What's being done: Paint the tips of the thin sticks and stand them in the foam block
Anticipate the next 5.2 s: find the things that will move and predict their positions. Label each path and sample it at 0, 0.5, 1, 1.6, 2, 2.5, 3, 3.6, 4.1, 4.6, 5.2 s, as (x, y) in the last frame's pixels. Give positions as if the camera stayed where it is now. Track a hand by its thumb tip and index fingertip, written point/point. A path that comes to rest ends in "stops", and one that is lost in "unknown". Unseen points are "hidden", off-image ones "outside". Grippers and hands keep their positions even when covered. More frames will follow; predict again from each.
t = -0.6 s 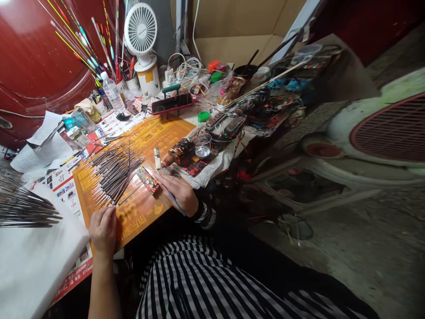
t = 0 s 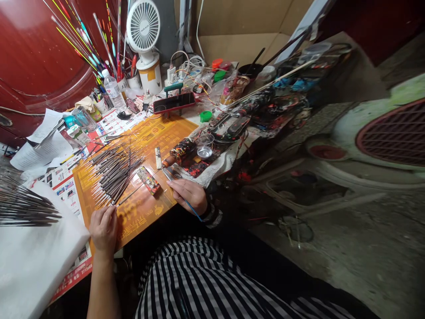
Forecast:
blue-handled paintbrush: (184, 198) (182, 197) (169, 219) (165, 217) (165, 217) (165, 217) (165, 222) (145, 240) stops
right hand: (175, 191)/(167, 183) (174, 190)/(166, 182) (160, 210)/(152, 203) (158, 208)/(149, 200) (157, 208)/(150, 200) (157, 208)/(148, 201) (155, 213)/(147, 207) (142, 231)/(129, 227) stops

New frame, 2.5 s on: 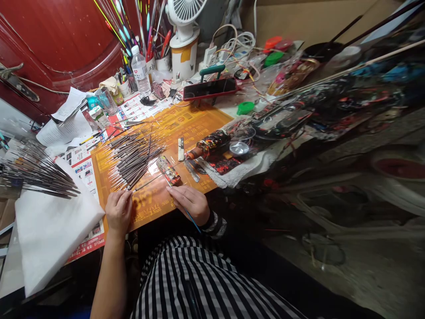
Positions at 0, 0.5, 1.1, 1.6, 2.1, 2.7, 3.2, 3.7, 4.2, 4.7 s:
blue-handled paintbrush: (183, 207) (183, 211) (158, 226) (158, 225) (158, 225) (158, 225) (163, 231) stops
thin dark stick: (146, 183) (147, 184) (149, 186) (150, 186) (150, 186) (150, 186) (139, 188) (55, 195) (49, 207) (79, 183)
left hand: (130, 197)/(133, 192) (130, 197)/(133, 192) (132, 199)/(135, 196) (132, 199)/(135, 195) (132, 199)/(135, 196) (132, 199)/(135, 196) (121, 202)/(124, 198) (76, 208)/(77, 207) (76, 206)/(77, 206) (86, 203)/(88, 200)
right hand: (174, 197)/(168, 188) (172, 202)/(166, 194) (155, 217)/(143, 210) (153, 217)/(142, 210) (154, 218)/(141, 211) (153, 217)/(142, 210) (157, 223)/(145, 219) stops

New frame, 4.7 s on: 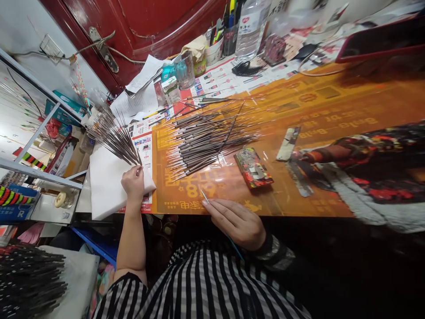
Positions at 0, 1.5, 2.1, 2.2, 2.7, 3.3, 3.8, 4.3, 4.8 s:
blue-handled paintbrush: (220, 223) (310, 203) (292, 184) (292, 183) (336, 209) (329, 206) (289, 215) (274, 211) (273, 210)
left hand: (139, 169)/(141, 167) (184, 172)/(186, 170) (184, 174)/(189, 169) (185, 175)/(190, 170) (188, 174)/(192, 170) (187, 175)/(191, 170) stops
right hand: (212, 214)/(202, 204) (290, 191)/(293, 170) (285, 176)/(291, 151) (286, 176)/(292, 150) (311, 192)/(323, 174) (306, 189)/(310, 170) (270, 198)/(272, 183) (259, 195)/(258, 180) (258, 195)/(257, 180)

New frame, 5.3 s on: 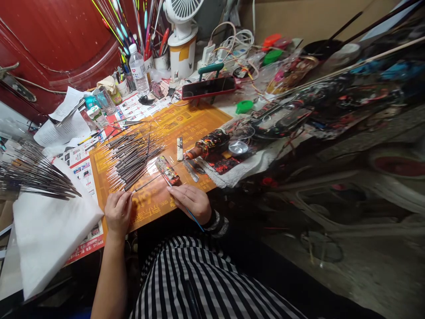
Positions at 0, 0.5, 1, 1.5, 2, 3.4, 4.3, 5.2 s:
blue-handled paintbrush: (184, 206) (185, 208) (160, 227) (158, 226) (158, 226) (160, 227) (163, 232) (366, 169)
thin dark stick: (147, 183) (147, 184) (149, 186) (149, 186) (149, 186) (148, 187) (65, 191) hidden
left hand: (130, 197)/(132, 192) (130, 198)/(132, 193) (132, 199)/(134, 195) (132, 199)/(135, 196) (132, 199)/(135, 196) (132, 200)/(134, 196) (81, 206)/(83, 206) (125, 191)/(124, 188)
right hand: (175, 197)/(167, 189) (175, 198)/(168, 190) (153, 218)/(143, 212) (153, 218)/(142, 212) (153, 218)/(142, 211) (155, 220)/(143, 216) (156, 225)/(144, 224) (317, 153)/(295, 145)

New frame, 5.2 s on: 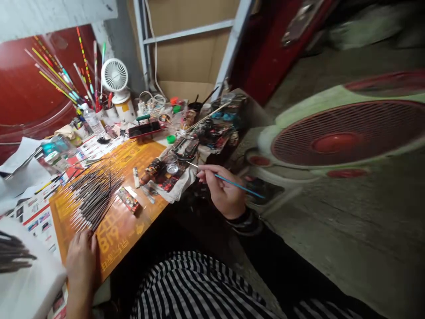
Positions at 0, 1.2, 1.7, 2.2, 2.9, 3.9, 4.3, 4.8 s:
blue-handled paintbrush: (225, 179) (189, 167) (204, 164) (219, 166) (145, 211) (163, 216) stops
thin dark stick: hidden (97, 220) (89, 230) (97, 226) (110, 220) stops
left hand: (94, 235)/(93, 232) (88, 238)/(86, 233) (74, 256)/(72, 250) unknown
right hand: (205, 174)/(196, 169) (180, 166)/(176, 170) (188, 163)/(184, 168) (197, 165)/(191, 168) (142, 208)/(133, 197) (155, 211)/(146, 205) stops

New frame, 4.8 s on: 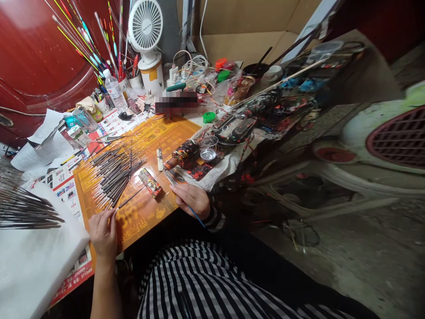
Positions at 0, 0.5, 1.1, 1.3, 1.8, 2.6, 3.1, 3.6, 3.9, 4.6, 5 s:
blue-handled paintbrush: (186, 203) (185, 202) (185, 202) (186, 205) (169, 220) (167, 219) (167, 219) (168, 222) (151, 241) (145, 246) (144, 245)
right hand: (176, 197)/(169, 188) (176, 196)/(170, 186) (176, 196)/(170, 187) (177, 198)/(170, 190) (161, 212)/(153, 206) (161, 211)/(153, 205) (160, 213)/(153, 206) (160, 215)/(153, 208) (146, 234)/(134, 229) (141, 237)/(128, 233) (141, 237)/(128, 233)

